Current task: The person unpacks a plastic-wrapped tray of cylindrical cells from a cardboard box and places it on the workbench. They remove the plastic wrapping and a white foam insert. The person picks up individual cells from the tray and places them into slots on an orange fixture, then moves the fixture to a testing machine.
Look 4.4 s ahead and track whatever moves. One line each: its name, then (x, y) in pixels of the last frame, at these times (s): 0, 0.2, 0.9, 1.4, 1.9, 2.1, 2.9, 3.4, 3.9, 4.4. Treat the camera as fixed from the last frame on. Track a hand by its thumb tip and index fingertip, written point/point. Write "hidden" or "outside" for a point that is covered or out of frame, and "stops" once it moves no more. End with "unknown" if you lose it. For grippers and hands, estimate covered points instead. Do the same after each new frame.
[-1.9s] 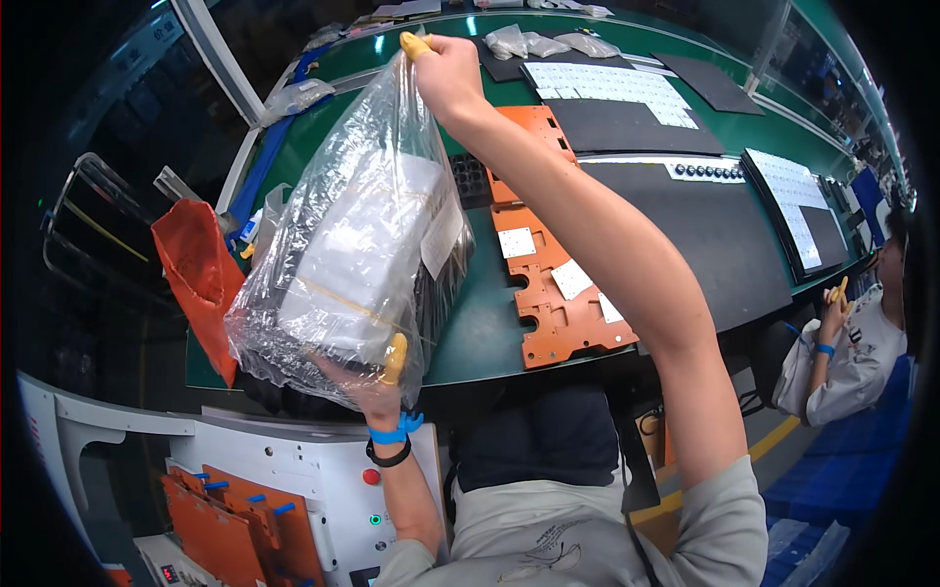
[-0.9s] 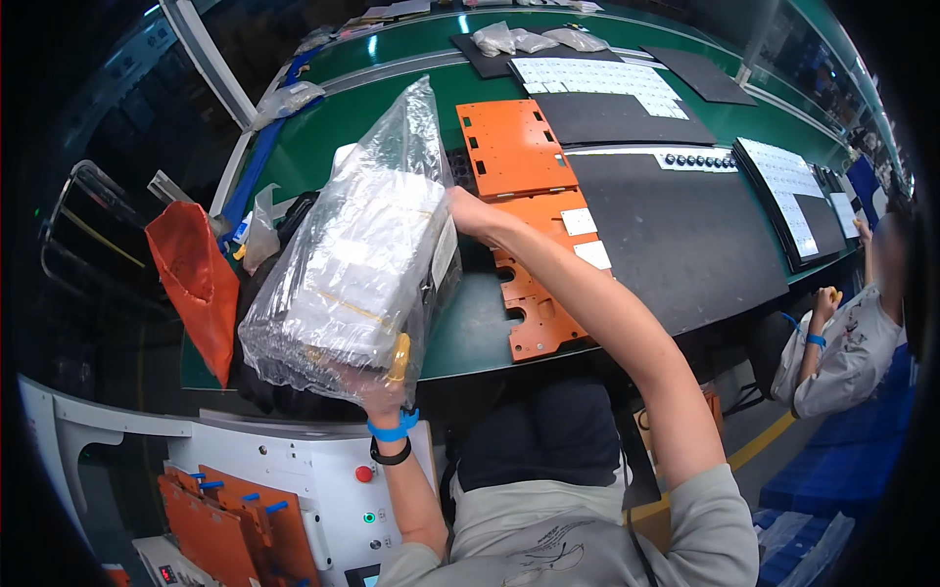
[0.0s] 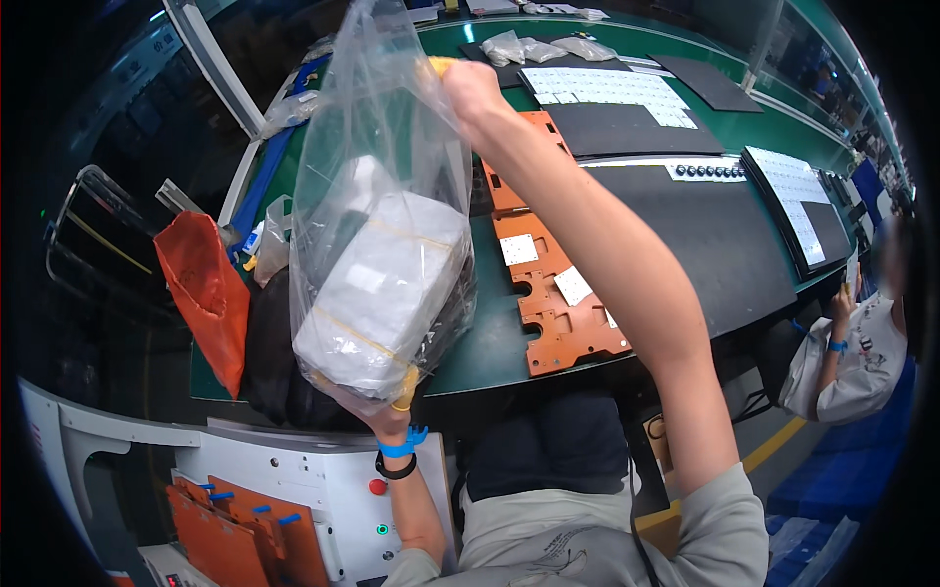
clear plastic bag: (379, 183) (357, 156) (567, 13) (738, 372) (708, 418) (619, 409) (681, 391) (684, 422) (698, 405) hidden
white foam sheet: (385, 286) (383, 287) (404, 280) stops
yellow rubber band: (360, 338) (362, 332) (399, 317) stops
yellow rubber band: (411, 238) (412, 230) (447, 215) stops
stack of black cell trays: (408, 305) (403, 306) (434, 322) stops
left hand: (407, 376)/(315, 372) (411, 373)/(314, 365) (417, 361)/(312, 376) (665, 408)/(677, 360) (672, 422)/(673, 382) (656, 361)/(653, 352) (668, 389)/(684, 370) (681, 417)/(684, 403) (702, 397)/(704, 394) (675, 442)/(674, 435)
right hand: (434, 72)/(417, 72) (383, 3)/(370, 7) (841, 222)/(826, 198) (779, 445)/(778, 413) (752, 397)/(749, 389) (723, 411)/(710, 385) (671, 427)/(702, 391) (669, 439)/(690, 423) (688, 426)/(714, 397) unknown

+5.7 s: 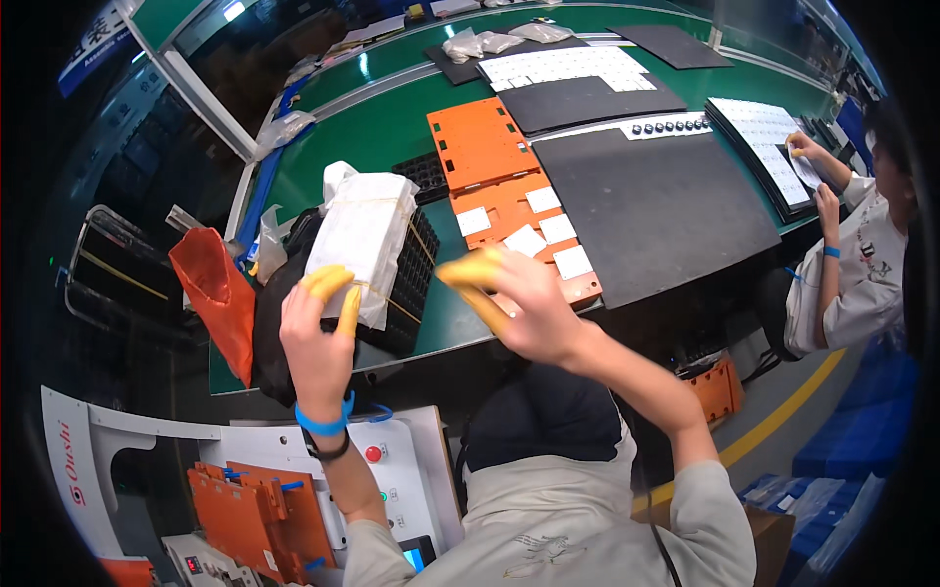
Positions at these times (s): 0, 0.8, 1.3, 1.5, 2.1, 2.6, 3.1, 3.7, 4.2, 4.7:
yellow rubber band: (357, 283) (349, 282) (346, 278) (341, 277) (339, 285) (356, 317) (366, 347) (409, 378) (392, 395) (375, 370)
left hand: (349, 297)/(341, 282) (344, 274)/(332, 271) (343, 273)/(331, 273) (342, 264)/(329, 270) (341, 268)/(329, 281) (354, 311)/(331, 331) (357, 335)/(333, 361) (415, 380)/(410, 392) (386, 399)/(382, 404) (382, 360)/(362, 357)
right hand: (471, 297)/(454, 277) (341, 224)/(341, 198) (343, 221)/(342, 196) (344, 220)/(341, 195) (345, 220)/(341, 196) (343, 224)/(332, 207) (338, 229)/(328, 213) (340, 223)/(327, 211) (339, 222)/(332, 208) (345, 216)/(334, 188)

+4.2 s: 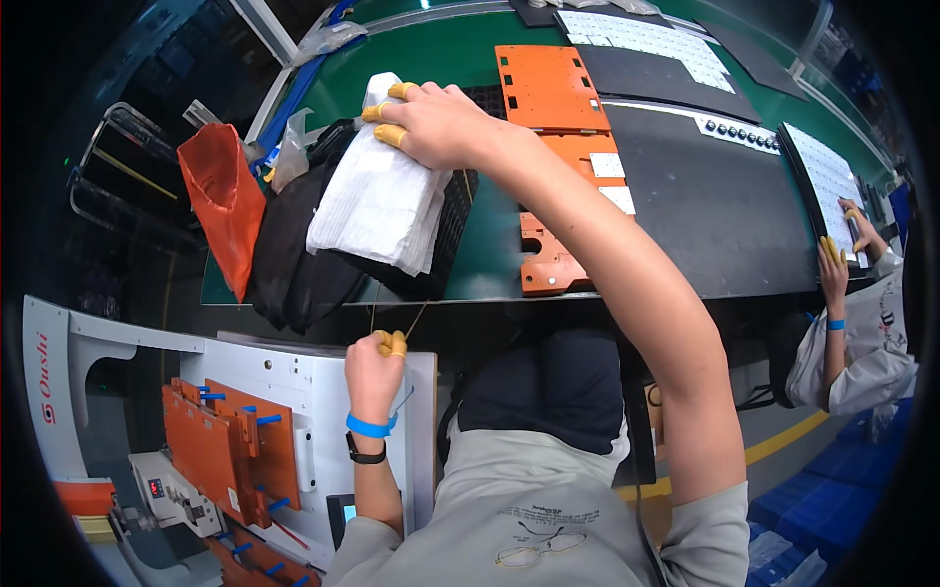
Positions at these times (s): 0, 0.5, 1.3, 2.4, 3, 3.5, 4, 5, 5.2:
yellow rubber band: (397, 335) (385, 304) (394, 300) (397, 285) (378, 300) (331, 312) (322, 137) hidden hidden
stack of black cell trays: (421, 239) (421, 239) (426, 228) (423, 217) (424, 220) stops
left hand: (390, 338)/(384, 342) (395, 295)/(374, 287) (400, 296)/(386, 297) (394, 300)/(391, 294) (357, 323)/(356, 317) (309, 336)/(309, 322) (314, 151)/(321, 133) (354, 91)/(311, 63) (375, 96)/(337, 82)
right hand: (383, 133)/(377, 117) (394, 126)/(387, 92) (458, 290)/(466, 285) (479, 279)/(492, 263) (476, 283)/(496, 263) (481, 279)/(500, 265) (514, 304)/(519, 292) (493, 163)/(500, 132) (429, 105)/(428, 94)

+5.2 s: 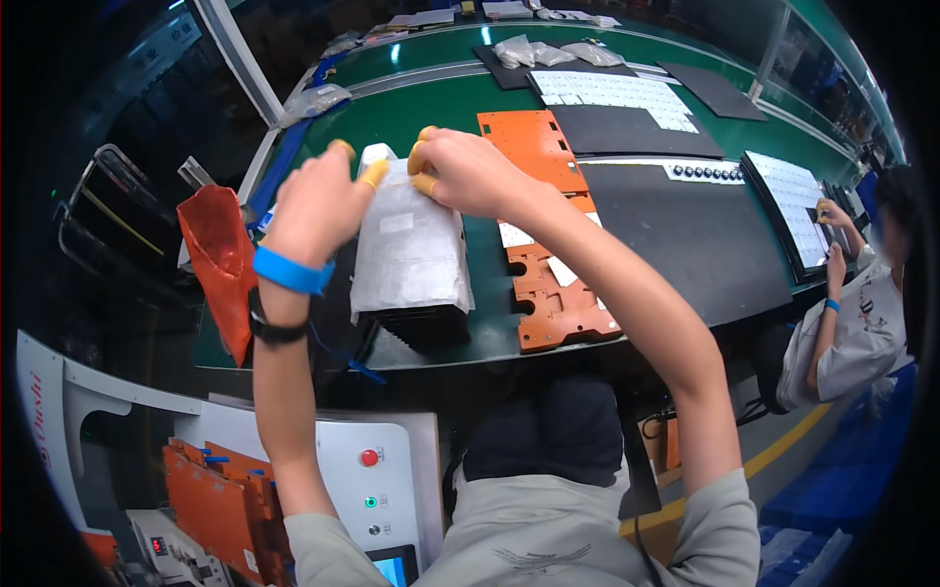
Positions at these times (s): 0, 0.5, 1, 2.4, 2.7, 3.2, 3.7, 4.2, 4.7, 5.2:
yellow rubber band: (414, 179) (412, 178) (419, 182) (427, 186) (428, 180) (416, 164) (454, 190) (458, 167) (484, 106) (419, 115)
left hand: (375, 172)/(337, 155) (460, 238)/(383, 210) (443, 250)/(377, 195) (449, 225)/(390, 193) (445, 224)/(384, 192) (441, 227)/(383, 185) (443, 233)/(390, 181) (444, 240)/(395, 180) (437, 243)/(395, 182) (452, 234)/(401, 179)
right hand: (425, 180)/(423, 169) (426, 169)/(420, 161) (428, 178)/(421, 171) (424, 174)/(421, 170) (419, 170)/(418, 184) (405, 148)/(404, 164) (438, 169)/(440, 173) (446, 139)/(448, 135) (482, 90)/(487, 81) (419, 102)/(421, 99)

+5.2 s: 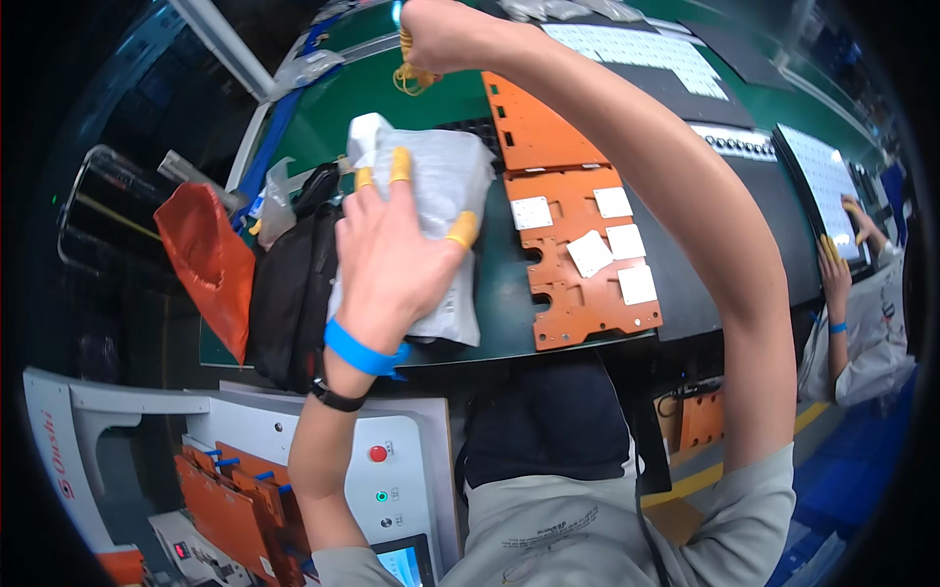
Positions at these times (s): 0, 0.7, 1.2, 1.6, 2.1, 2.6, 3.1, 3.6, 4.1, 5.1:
white foam sheet: (423, 220) (411, 247) (423, 226) (393, 223) (422, 219) (261, 274) (580, 375) (635, 337) (685, 403) (811, 540)
yellow rubber band: (413, 78) (339, 169) (339, 169) hidden hidden hidden hidden hidden hidden hidden
left hand: (457, 221)/(393, 157) (490, 210)/(439, 186) (474, 202)/(406, 156) (468, 201)/(448, 186) (451, 192)/(433, 180) (191, 280)/(163, 238) (563, 378)/(596, 343) (607, 323)/(648, 305) (665, 422)/(674, 391) (670, 450)/(672, 439)
right hand: (412, 63)/(415, 59) (328, 135)/(329, 121) (364, 77)/(373, 65) (450, 24)/(449, 19) (562, 36)/(559, 35) (509, 141)/(503, 38) (582, 448)/(577, 428) (625, 397)/(627, 351) (685, 394)/(703, 369) (806, 546)/(814, 551)

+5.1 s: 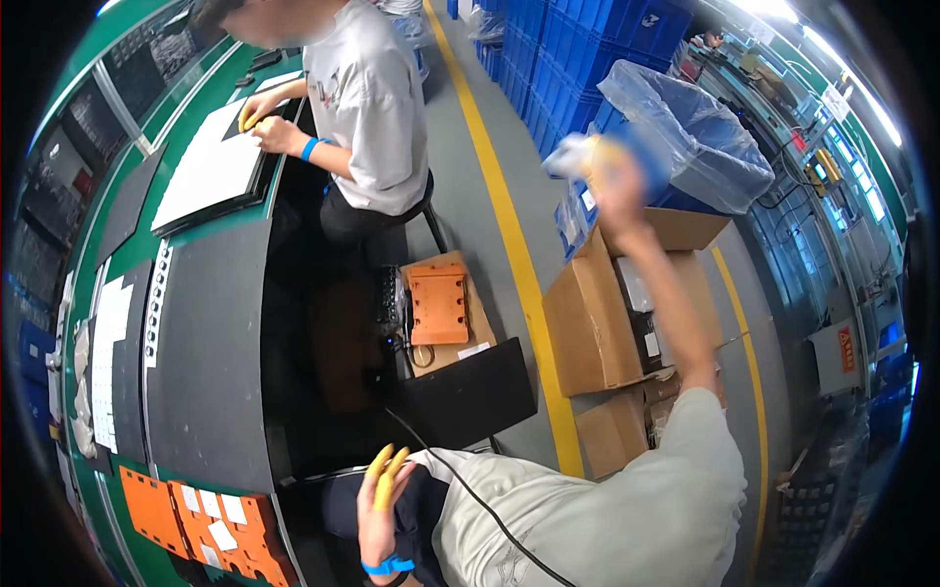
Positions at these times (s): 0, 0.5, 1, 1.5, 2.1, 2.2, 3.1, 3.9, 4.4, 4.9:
left hand: (384, 477)/(388, 452) (341, 523)/(339, 500) outside outside outside outside outside outside outside outside
right hand: (583, 166)/(593, 149) (662, 130)/(680, 112) (381, 401)/(356, 386) outside outside outside outside unknown

